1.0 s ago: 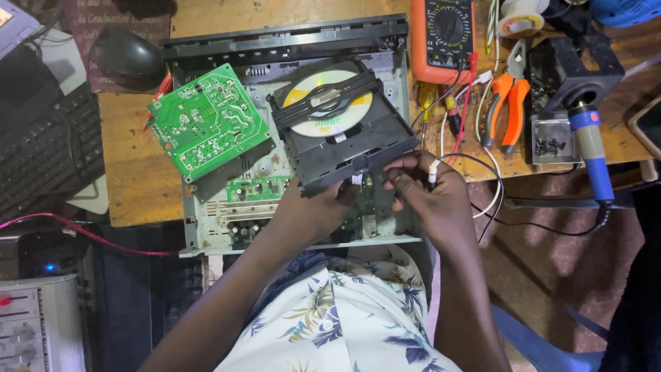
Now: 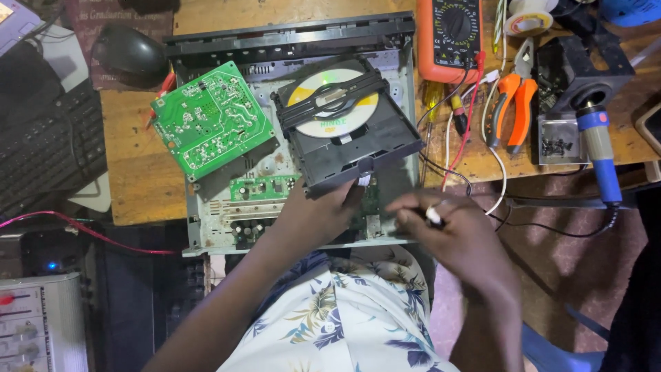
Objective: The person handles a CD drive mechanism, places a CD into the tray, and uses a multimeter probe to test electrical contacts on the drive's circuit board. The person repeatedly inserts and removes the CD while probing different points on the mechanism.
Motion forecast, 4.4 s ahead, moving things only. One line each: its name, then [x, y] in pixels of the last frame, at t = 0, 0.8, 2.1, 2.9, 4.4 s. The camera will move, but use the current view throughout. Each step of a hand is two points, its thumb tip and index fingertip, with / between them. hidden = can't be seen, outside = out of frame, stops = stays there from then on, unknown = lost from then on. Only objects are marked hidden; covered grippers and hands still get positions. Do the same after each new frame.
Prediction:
black multimeter probe with white tape: [434, 217] [396, 218] [404, 194] [407, 185] [424, 140]
left hand: [361, 187]/[356, 190] [361, 187]/[365, 179] [354, 197]/[357, 176] [351, 198]/[352, 189] [278, 181]/[283, 169]
right hand: [400, 222]/[387, 214] [389, 221]/[388, 224] [398, 209]/[398, 226] [391, 204]/[396, 224] [399, 156]/[393, 131]

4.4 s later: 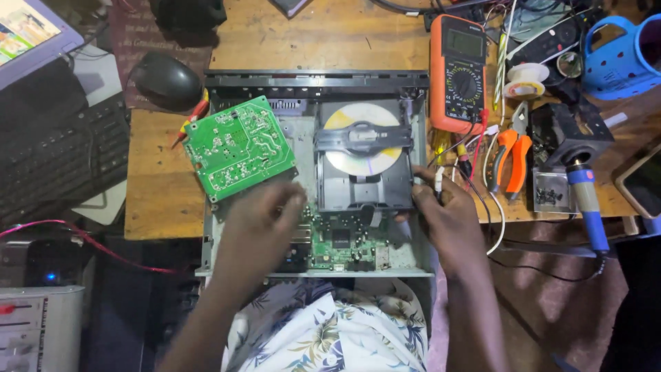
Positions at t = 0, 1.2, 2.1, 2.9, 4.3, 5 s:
black CD drive mechanism: [364, 155] [366, 147] [377, 149] [374, 150] [368, 142] [367, 144]
white and yellow disc: [362, 138] [367, 130] [378, 132] [375, 137] [367, 125] [367, 126]
black multimeter probe with white tape: [438, 183] [421, 196] [441, 195] [413, 181] [428, 162] [426, 193]
left hand: [304, 209]/[307, 199] [321, 184]/[320, 151] [330, 208]/[331, 174] [334, 193]/[327, 162] [342, 200]/[322, 148] [323, 204]/[319, 166]
right hand: [416, 195]/[409, 172] [403, 204]/[411, 172] [421, 193]/[419, 188] [409, 191]/[410, 170] [415, 167]/[414, 150] [417, 200]/[422, 180]

